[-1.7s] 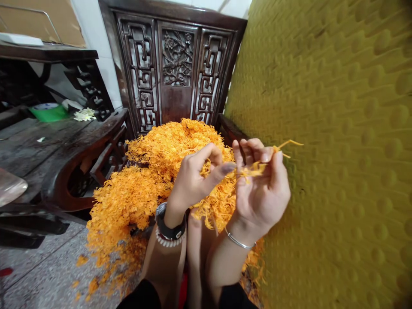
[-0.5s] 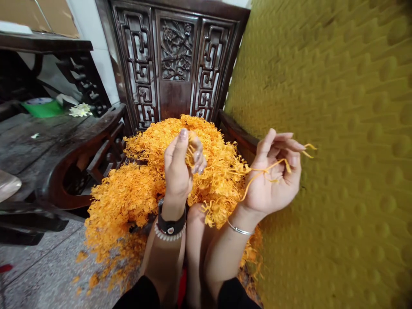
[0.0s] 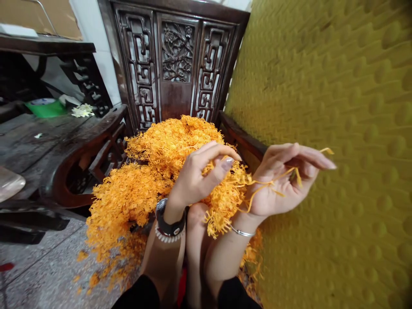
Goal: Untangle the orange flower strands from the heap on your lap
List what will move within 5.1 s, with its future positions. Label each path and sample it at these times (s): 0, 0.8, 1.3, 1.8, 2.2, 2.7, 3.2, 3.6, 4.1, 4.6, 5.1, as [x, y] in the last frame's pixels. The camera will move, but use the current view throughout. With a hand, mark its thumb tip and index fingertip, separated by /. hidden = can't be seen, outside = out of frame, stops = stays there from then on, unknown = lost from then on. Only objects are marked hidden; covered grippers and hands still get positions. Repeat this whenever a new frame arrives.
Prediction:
tangled orange flower strand: [274, 180] [226, 156] [219, 172] [228, 191] [204, 197] [200, 210] [242, 203] [227, 215] [213, 206] [203, 187] [193, 182]
handful of plucked orange flowers: [194, 155] [195, 157] [191, 160] [186, 164] hidden hidden hidden [168, 149] hidden hidden hidden
left hand: [233, 161]/[239, 160] [218, 149]/[205, 163] [224, 152]/[212, 165] [185, 129]/[190, 159] [207, 136]/[199, 156] [204, 134]/[195, 159] [155, 123]/[167, 149] [164, 124]/[171, 140] [192, 143]/[204, 151] [197, 151]/[189, 161] [186, 134]/[182, 147]
right hand: [267, 159]/[275, 172] [244, 143]/[232, 155] [220, 181]/[220, 181] [262, 168]/[256, 182] [206, 163]/[205, 159] [200, 167]/[207, 178] [233, 159]/[235, 176] [226, 172]/[230, 182] [221, 164]/[226, 179] [219, 165]/[225, 144] [179, 168]/[187, 168]

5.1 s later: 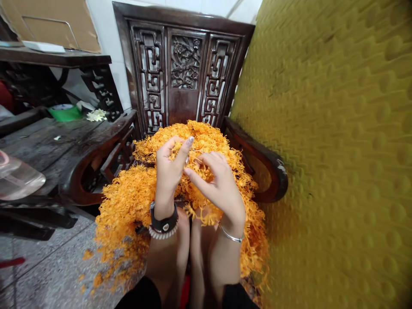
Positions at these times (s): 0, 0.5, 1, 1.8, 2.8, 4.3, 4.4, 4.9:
tangled orange flower strand: [200, 185] [207, 183] [241, 174] [207, 203] [228, 179] [220, 202] [218, 206] [236, 192]
handful of plucked orange flowers: hidden hidden [160, 155] hidden hidden [193, 157] [186, 153] [200, 179]
left hand: [194, 139]/[189, 152] [181, 138]/[189, 162] [168, 138]/[169, 152] [220, 148]/[207, 161] [218, 157]/[224, 151] [203, 142]/[208, 148] [194, 137]/[201, 154] [194, 147]/[203, 169]
right hand: [187, 171]/[193, 171] [215, 167]/[214, 185] [265, 147]/[246, 164] [211, 151]/[212, 166] [247, 145]/[228, 137] [207, 159]/[205, 159] [205, 159]/[204, 170] [231, 159]/[229, 178]

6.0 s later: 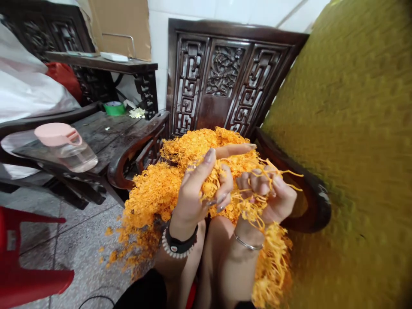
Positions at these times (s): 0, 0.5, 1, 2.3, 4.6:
tangled orange flower strand: [256, 202] [263, 201] [268, 201] [275, 204] [333, 266]
handful of plucked orange flowers: [211, 182] [149, 171] hidden hidden hidden
left hand: [212, 149]/[241, 149] [157, 175]/[158, 167] [149, 181]/[154, 175] [160, 174]/[151, 173] [229, 175]/[239, 179]

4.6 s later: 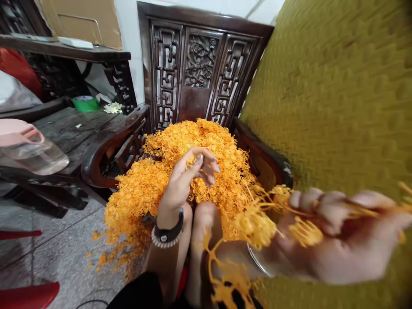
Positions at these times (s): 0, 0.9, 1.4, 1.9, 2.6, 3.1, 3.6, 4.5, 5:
tangled orange flower strand: [283, 219] [270, 172] [270, 177] [252, 196] [257, 193] [250, 188] [263, 198] [239, 194] [234, 200]
handful of plucked orange flowers: hidden hidden hidden hidden hidden hidden [217, 191] [199, 183] [150, 217]
left hand: [202, 156]/[211, 159] [165, 183]/[187, 215] [250, 190]/[230, 181] [244, 206]/[234, 213] [216, 180]/[215, 199] [230, 189]/[225, 203] [241, 189]/[232, 211] [218, 182]/[212, 191] [117, 227]/[132, 257]
right hand: outside/[380, 218] [284, 165]/[282, 162] [303, 177]/[293, 175] [328, 175]/[308, 178] [313, 165]/[293, 161] [310, 164]/[286, 162] [360, 193]/[339, 189] [299, 160]/[254, 162] [358, 175]/[313, 184]

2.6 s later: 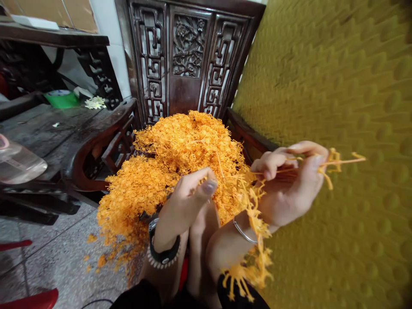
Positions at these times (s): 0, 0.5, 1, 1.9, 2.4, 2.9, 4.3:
tangled orange flower strand: [257, 189] [249, 183] [263, 192] [238, 190] [234, 199] [267, 173] [267, 194]
handful of plucked orange flowers: hidden hidden [215, 188] [195, 181] [141, 226] [152, 238] hidden
left hand: [213, 177]/[213, 197] [228, 185]/[223, 200] [240, 184]/[231, 208] [215, 178]/[209, 189] [97, 246]/[122, 272] [155, 196]/[179, 214] [230, 259]/[210, 271]
right hand: [319, 154]/[296, 151] [314, 153]/[290, 153] [364, 180]/[346, 179] [302, 150]/[253, 154] [369, 162]/[317, 174] [371, 163]/[313, 158] [323, 169]/[324, 155]

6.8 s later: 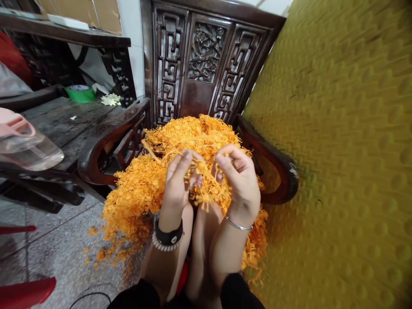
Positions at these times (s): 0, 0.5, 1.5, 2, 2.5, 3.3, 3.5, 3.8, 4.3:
tangled orange flower strand: [203, 170] [216, 163] [241, 189] [222, 169] [272, 155] [299, 156] [287, 151] [271, 152] [254, 159]
handful of plucked orange flowers: hidden hidden [209, 190] [207, 176] [211, 183] [220, 202] [224, 208] [210, 185] hidden
left hand: [188, 150]/[195, 162] [210, 164]/[218, 176] [236, 198]/[226, 195] [227, 169]/[223, 169] [256, 182]/[249, 192] unknown
right hand: [216, 156]/[218, 162] [261, 146]/[256, 152] [285, 155]/[241, 156] [239, 166]/[225, 158] [275, 154]/[261, 156] [322, 156]/[308, 158] [290, 150]/[272, 154] [278, 155]/[258, 160] [267, 154]/[244, 157]

